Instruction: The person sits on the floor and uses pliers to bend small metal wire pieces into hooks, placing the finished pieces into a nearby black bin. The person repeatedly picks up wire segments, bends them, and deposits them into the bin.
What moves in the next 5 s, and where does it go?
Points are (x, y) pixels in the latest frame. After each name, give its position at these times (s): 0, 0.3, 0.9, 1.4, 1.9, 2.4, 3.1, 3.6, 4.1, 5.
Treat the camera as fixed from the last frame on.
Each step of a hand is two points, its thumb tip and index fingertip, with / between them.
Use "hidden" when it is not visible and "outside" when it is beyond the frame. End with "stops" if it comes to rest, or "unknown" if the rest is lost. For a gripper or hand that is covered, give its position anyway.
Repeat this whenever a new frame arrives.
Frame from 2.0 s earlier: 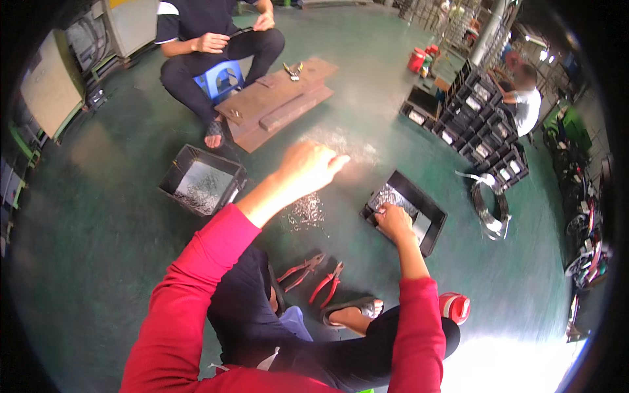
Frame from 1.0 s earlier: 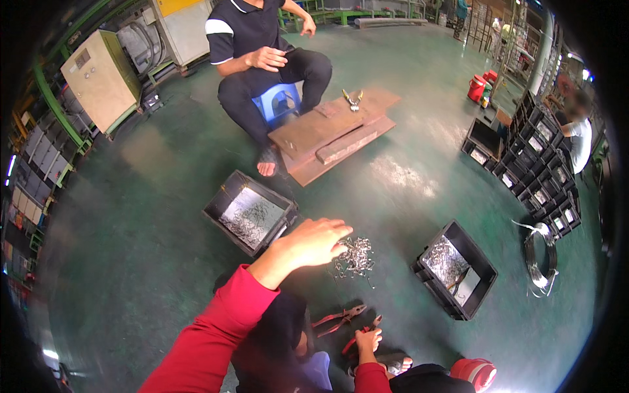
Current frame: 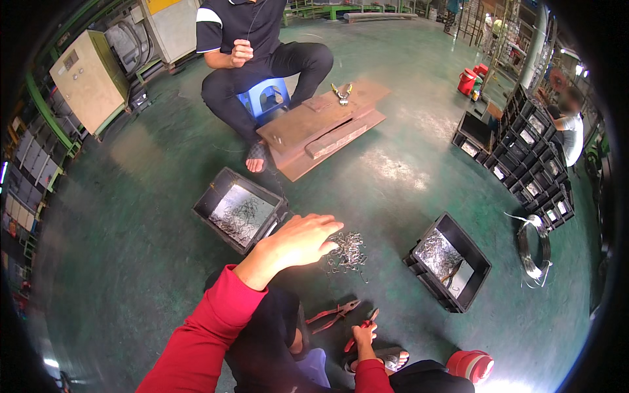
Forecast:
red-handled cutting pliers: (366, 325) (369, 325) (388, 300) (358, 267) (356, 267) (360, 260) (330, 238) (327, 267) (361, 293) (372, 329)
pile of metal wire hooks: (346, 253) (346, 253) (346, 253) (346, 253) (352, 251) (354, 253) (362, 253) stops
left hand: (333, 247)/(339, 225) (332, 246)/(338, 224) (337, 237)/(341, 216) (310, 229)/(314, 208) (303, 233)/(307, 212) (301, 233)/(304, 212) (292, 233)/(301, 211) (296, 235)/(303, 212) (279, 165)/(287, 177) (339, 236)/(337, 223)
right hand: (354, 330)/(375, 323) (361, 327)/(371, 326) (384, 302)/(385, 303) (358, 271)/(359, 274) (358, 271)/(356, 278) (361, 267)/(360, 274) (333, 246)/(330, 251) (327, 272)/(325, 277) (364, 294)/(362, 296) (364, 320)/(369, 323)

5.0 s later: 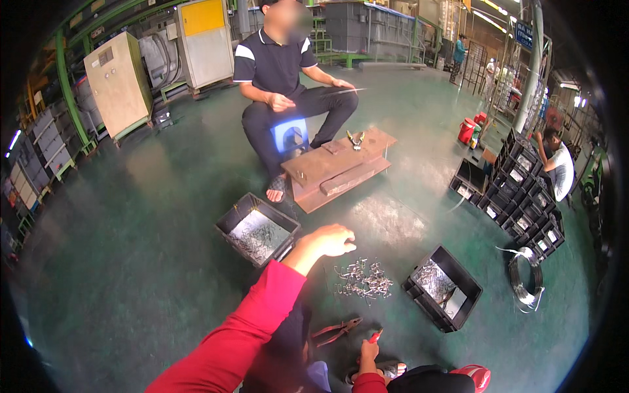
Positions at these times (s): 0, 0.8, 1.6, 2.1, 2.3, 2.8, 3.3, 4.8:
red-handled cutting pliers: (374, 340) (375, 342) (368, 348) (379, 335) (404, 306) (436, 288) (410, 298) (411, 306)
small metal wire hook: hidden hidden (332, 289) (338, 273) (370, 254) (398, 257) (397, 254) (395, 266)
left hand: (353, 246)/(350, 237) (334, 249)/(334, 254) (332, 285)/(332, 282) (341, 278)/(339, 276) (367, 253)/(367, 253) (383, 253)/(385, 252) (383, 258)/(384, 254) (391, 269)/(401, 268)
right hand: (364, 337)/(369, 341) (367, 343)/(366, 348) (359, 349)/(360, 352) (373, 335)/(375, 335) (395, 313)/(402, 310) (429, 298)/(422, 295) (406, 309)/(396, 305) (405, 319)/(407, 312)

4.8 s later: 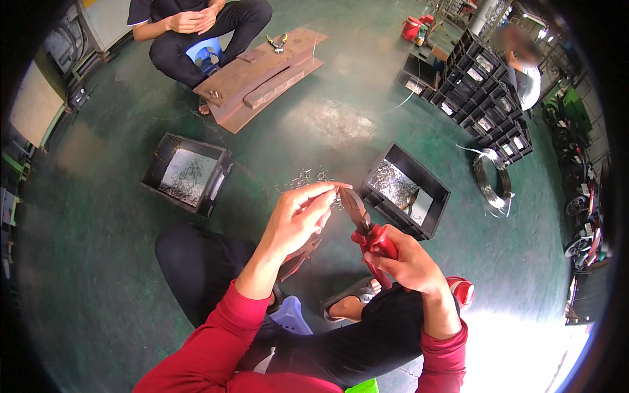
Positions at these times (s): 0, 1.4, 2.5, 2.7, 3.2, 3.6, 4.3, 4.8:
red-handled cutting pliers: (371, 237) (377, 237) (378, 227) (366, 229) (353, 234) (365, 227) (364, 229) (345, 231)
small metal wire hook: (337, 189) (346, 200) (340, 190) (310, 177) (323, 178) (331, 179) (320, 173) (314, 176)
left hand: (333, 195)/(346, 190) (338, 207)/(355, 199) (336, 195)/(346, 186) (310, 173)/(317, 175) (322, 178)/(320, 176) (314, 175)/(317, 160) (315, 175)/(315, 168) (318, 175)/(318, 170)
right hand: (366, 257)/(367, 245) (369, 252)/(372, 241) (369, 243)/(366, 233) (360, 242)/(350, 236) (348, 245)/(333, 243) (355, 243)/(353, 229) (355, 246)/(354, 228) (339, 243)/(332, 237)

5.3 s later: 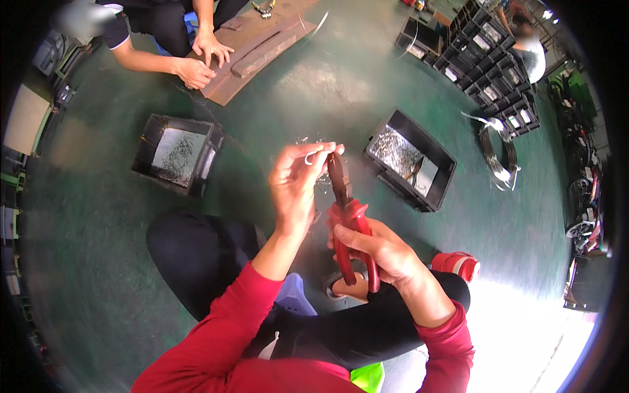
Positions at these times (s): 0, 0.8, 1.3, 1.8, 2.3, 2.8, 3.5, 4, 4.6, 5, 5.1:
red-handled cutting pliers: (347, 212) (375, 210) (387, 210) (375, 207) (377, 208) (387, 207) (394, 212) (382, 224) (348, 240) (353, 235) (354, 234)
red and black combination pliers: (300, 228) (301, 228) (332, 188) (344, 196) (346, 203) (344, 211) (319, 217) (307, 242) stops
small metal wire hook: (314, 154) (379, 162) (389, 155) (372, 151) (371, 152) (372, 154) (402, 167) (384, 170) (330, 158) (328, 164) (332, 169)
left hand: (321, 153)/(321, 148) (294, 244)/(296, 220) (320, 214)/(327, 195) (326, 221)/(336, 200) (333, 226)/(333, 213) (339, 232)/(342, 216) (312, 231)/(309, 220) (327, 184)/(329, 171) (329, 169)/(332, 165) stops
right hand: (337, 229)/(328, 222) (360, 220)/(359, 210) (370, 221)/(365, 211) (358, 214)/(361, 214) (359, 214)/(370, 215) (373, 215)/(385, 205) (382, 215)/(375, 216) (384, 230)/(361, 235) (347, 260)/(326, 239) (349, 255)/(334, 232) (346, 257)/(335, 232)

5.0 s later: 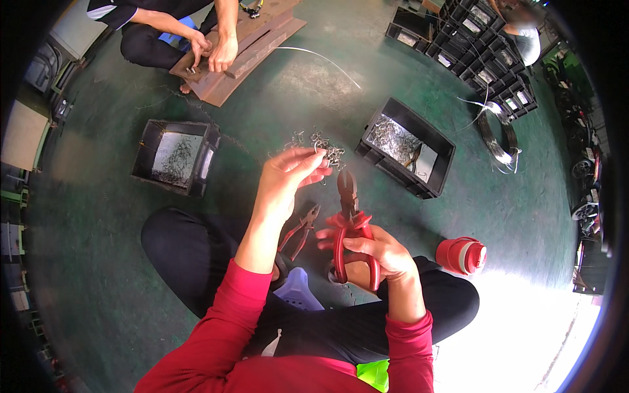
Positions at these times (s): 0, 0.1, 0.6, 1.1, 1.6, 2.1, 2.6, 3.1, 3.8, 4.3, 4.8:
red-handled cutting pliers: (351, 220) (351, 220) (374, 222) (373, 221) (385, 220) (385, 216) (386, 212) (360, 223) (371, 220) (376, 219) (381, 218)
small metal wire hook: (320, 150) (324, 154) (339, 174) (341, 180) (348, 186) (355, 185) (358, 179) (326, 152) (334, 179) (344, 178) (351, 183)
left hand: (317, 156)/(321, 154) (319, 158)/(324, 155) (331, 179)/(345, 172) (332, 183)/(348, 178) (343, 190)/(361, 185) (347, 191)/(363, 184) (348, 186)/(362, 176) (317, 156)/(324, 153) (325, 167)/(336, 162) (337, 185)/(352, 178) (345, 190)/(356, 181)
right hand: (347, 240)/(331, 219) (345, 242)/(332, 219) (367, 242)/(362, 223) (366, 241)/(360, 223) (375, 229)/(377, 219) (374, 223)/(378, 214) (374, 217)/(376, 206) (352, 240)/(332, 225) (360, 235)/(360, 225) (362, 232)/(363, 223) (368, 224)/(371, 214)

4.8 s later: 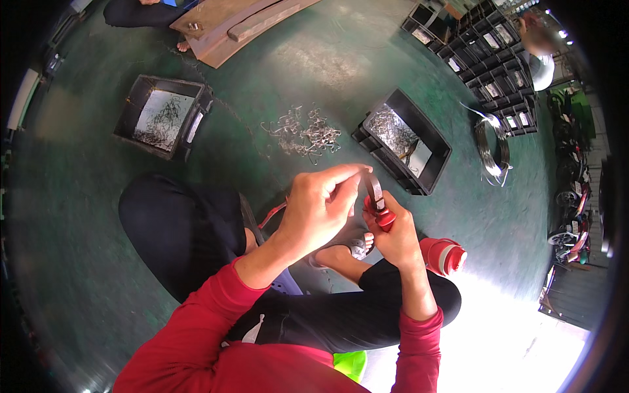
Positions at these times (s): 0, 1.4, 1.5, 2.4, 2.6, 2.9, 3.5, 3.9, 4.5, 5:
red-handled cutting pliers: (380, 211) (396, 243) (395, 243) (377, 237) (381, 224) (381, 211) (365, 220) stops
small metal wire hook: hidden hidden hidden (275, 153) (302, 130) (339, 118) (344, 157) (345, 159) (345, 160) (344, 166)
left hand: (355, 178)/(367, 170) (382, 119)/(373, 108) (362, 118)/(354, 109) (277, 153)/(271, 152) (302, 131)/(300, 132) (337, 117)/(337, 116) (344, 156)/(346, 151) (343, 159)/(345, 153) (344, 161)/(347, 155) (333, 155)/(342, 151)
right hand: (366, 215)/(370, 205) (406, 253)/(407, 247) (406, 254)/(406, 247) (384, 244)/(385, 235) (380, 233)/(384, 221) (369, 222)/(371, 212) (352, 234)/(340, 222) (350, 235)/(339, 223) (348, 233)/(340, 229) (354, 229)/(357, 225)

